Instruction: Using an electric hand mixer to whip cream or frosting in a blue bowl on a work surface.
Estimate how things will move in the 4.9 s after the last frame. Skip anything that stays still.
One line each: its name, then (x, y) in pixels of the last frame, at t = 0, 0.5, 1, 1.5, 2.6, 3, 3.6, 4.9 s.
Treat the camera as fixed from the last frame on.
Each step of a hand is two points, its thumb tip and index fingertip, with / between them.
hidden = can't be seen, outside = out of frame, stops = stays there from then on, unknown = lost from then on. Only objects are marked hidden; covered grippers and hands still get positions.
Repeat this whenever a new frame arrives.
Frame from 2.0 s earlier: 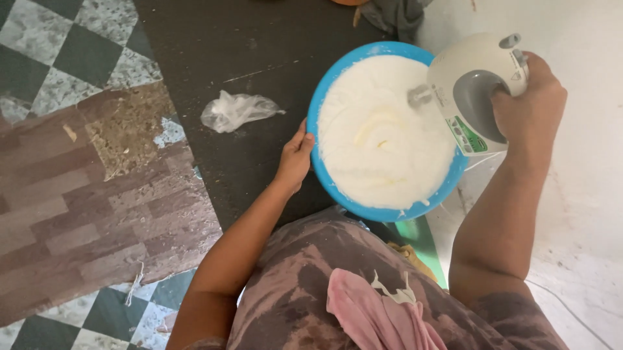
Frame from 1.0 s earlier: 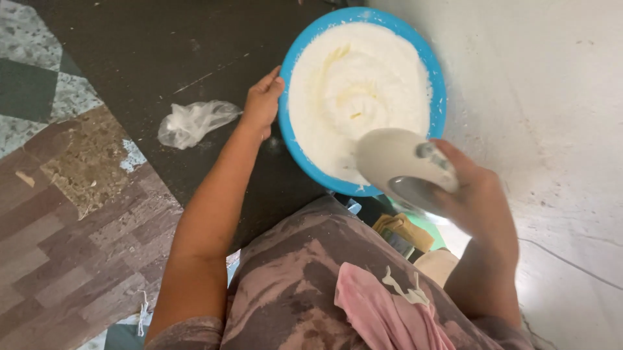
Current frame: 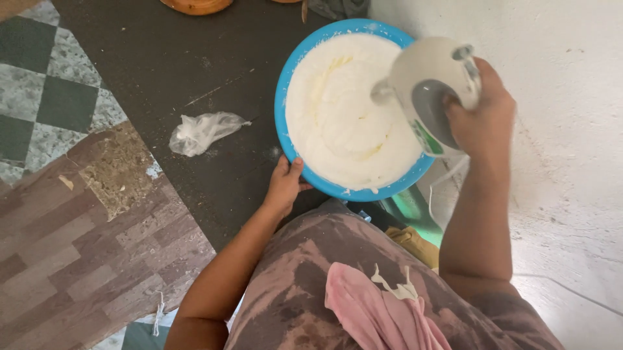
white and gray electric hand mixer: (431, 95) (439, 138) (412, 126) (401, 122) (381, 65) (409, 140) (378, 140) (431, 82)
blue bowl of whipped cream: (357, 110) (356, 106) (354, 109) (357, 108) (364, 118) (366, 118) (365, 120) (367, 126)
left hand: (300, 156)/(299, 147) (283, 130)/(269, 116) (279, 121)/(270, 105) (278, 109)/(270, 91) (284, 98)/(280, 84) (285, 101)/(282, 86) (284, 102)/(282, 85) (290, 95)/(290, 83)
right hand: (450, 99)/(466, 62) (465, 134)/(466, 99) (433, 119)/(441, 86) (416, 111)/(424, 82) (401, 68)/(403, 27) (429, 135)/(428, 103) (400, 140)/(399, 103) (464, 78)/(463, 41)

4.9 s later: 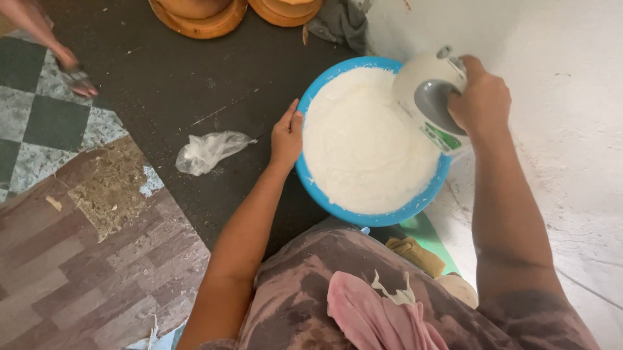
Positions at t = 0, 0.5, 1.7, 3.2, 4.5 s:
white and gray electric hand mixer: (432, 99) (358, 112) (435, 177) (386, 84) (436, 147)
left hand: (298, 113)/(297, 101) (298, 109)/(299, 98) (301, 167)/(299, 157) (300, 168)/(293, 152) (300, 171)/(304, 165)
right hand: (463, 96)/(461, 62) (387, 124)/(383, 79) (458, 172)/(465, 142) (408, 79)/(412, 41) (461, 149)/(472, 117)

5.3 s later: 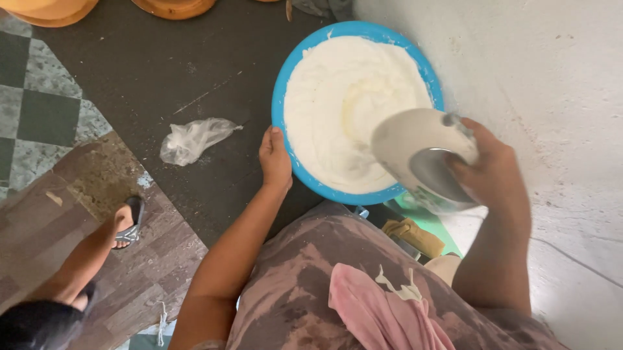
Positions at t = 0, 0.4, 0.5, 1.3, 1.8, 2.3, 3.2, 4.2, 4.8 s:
white and gray electric hand mixer: (426, 158) (449, 92) (436, 72) (398, 173) (435, 77) (363, 148) (354, 68) (440, 121) (447, 157)
left hand: (275, 129)/(279, 121) (274, 125)/(280, 116) (274, 125)/(279, 116) (275, 103)/(277, 97) (274, 103)/(276, 97) (273, 102)/(275, 96) (274, 103)/(277, 96) (274, 101)/(276, 95) (275, 97)/(279, 91)
right hand: (450, 157)/(452, 120) (474, 86)/(482, 54) (460, 65)/(464, 32) (416, 186)/(418, 139) (460, 73)/(465, 42) (387, 159)/(383, 119) (386, 72)/(379, 27) (464, 119)/(470, 87) (474, 154)/(476, 122)

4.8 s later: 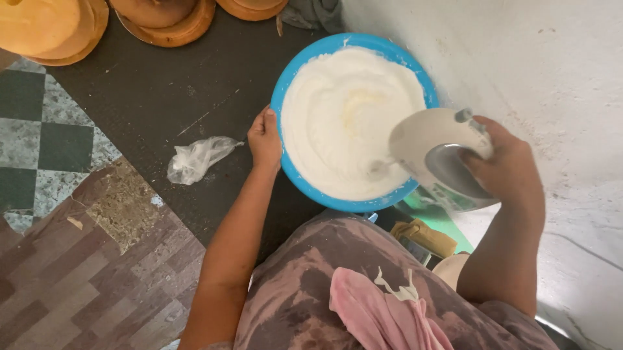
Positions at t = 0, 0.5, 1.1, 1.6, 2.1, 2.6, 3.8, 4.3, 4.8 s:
white and gray electric hand mixer: (442, 157) (422, 63) (328, 128) (446, 169) (402, 85) (361, 99) (362, 85) (386, 118) (413, 104)
blue bowl of whipped cream: (354, 122) (349, 118) (347, 118) (351, 117) (348, 113) (344, 111) (348, 122) stops
left hand: (269, 112)/(274, 105) (269, 111)/(272, 104) (268, 101)/(274, 96) (270, 89)/(278, 85) (254, 109)/(250, 106) (274, 153)/(282, 146) (271, 128)/(264, 119) (275, 126)/(269, 115) (274, 126)/(269, 114)
right hand: (468, 152)/(468, 120) (447, 52)/(453, 16) (355, 139)/(344, 96) (472, 170)/(476, 136) (429, 88)/(433, 46) (386, 102)/(391, 66) (387, 82)/(382, 58) (402, 103)/(400, 77) (425, 95)/(425, 68)

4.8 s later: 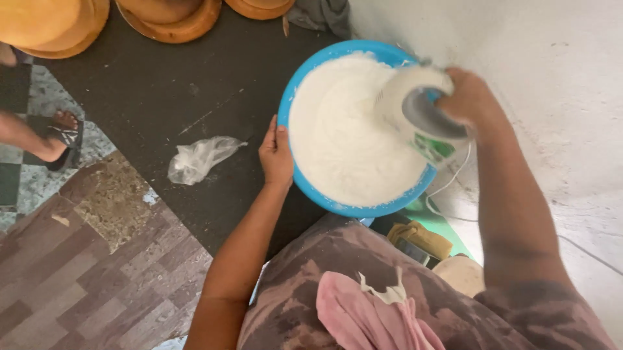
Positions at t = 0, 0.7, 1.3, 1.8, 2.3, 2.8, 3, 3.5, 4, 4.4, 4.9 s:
white and gray electric hand mixer: (421, 110) (421, 76) (334, 138) (431, 130) (440, 145) (406, 157) (439, 148) (373, 90) (391, 182) (453, 134) (375, 85)
left hand: (282, 129)/(276, 117) (279, 127)/(272, 116) (254, 116)/(264, 108) (337, 162)/(314, 137) (458, 161)/(422, 155) (433, 177)/(383, 170) (463, 174)/(419, 161) (403, 112)/(360, 108) (418, 203)/(382, 196) (470, 163)/(422, 147) (307, 194)/(297, 179)
right hand: (433, 102)/(433, 75) (452, 65)/(450, 29) (365, 152)/(352, 104) (442, 133)/(470, 98) (458, 148)/(481, 116) (429, 167)/(443, 125) (450, 158)/(475, 120) (393, 103)/(413, 51) (414, 200)/(420, 148) (473, 144)/(491, 104) (396, 89)/(403, 42)

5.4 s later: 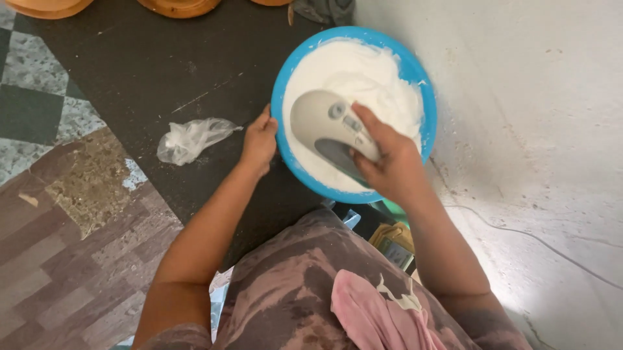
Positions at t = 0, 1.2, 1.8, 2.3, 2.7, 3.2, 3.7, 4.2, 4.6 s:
white and gray electric hand mixer: (334, 133) (435, 113) (432, 135) (408, 52) (345, 106) (451, 145) (419, 124) (368, 84) (384, 75)
left hand: (273, 120)/(271, 107) (287, 155)/(278, 142) (268, 113)/(264, 100) (267, 110)/(265, 98) (269, 106)/(269, 93) (264, 89)/(258, 81) (285, 151)/(276, 138) (276, 130)/(264, 117) (272, 118)/(261, 103)
right hand: (354, 155)/(355, 106) (457, 115)/(462, 72) (459, 136)/(464, 96) (425, 58)/(444, 7) (368, 119)/(374, 66) (474, 149)/(486, 108) (445, 125)/(448, 82) (391, 93)/(405, 50) (403, 84)/(408, 55)

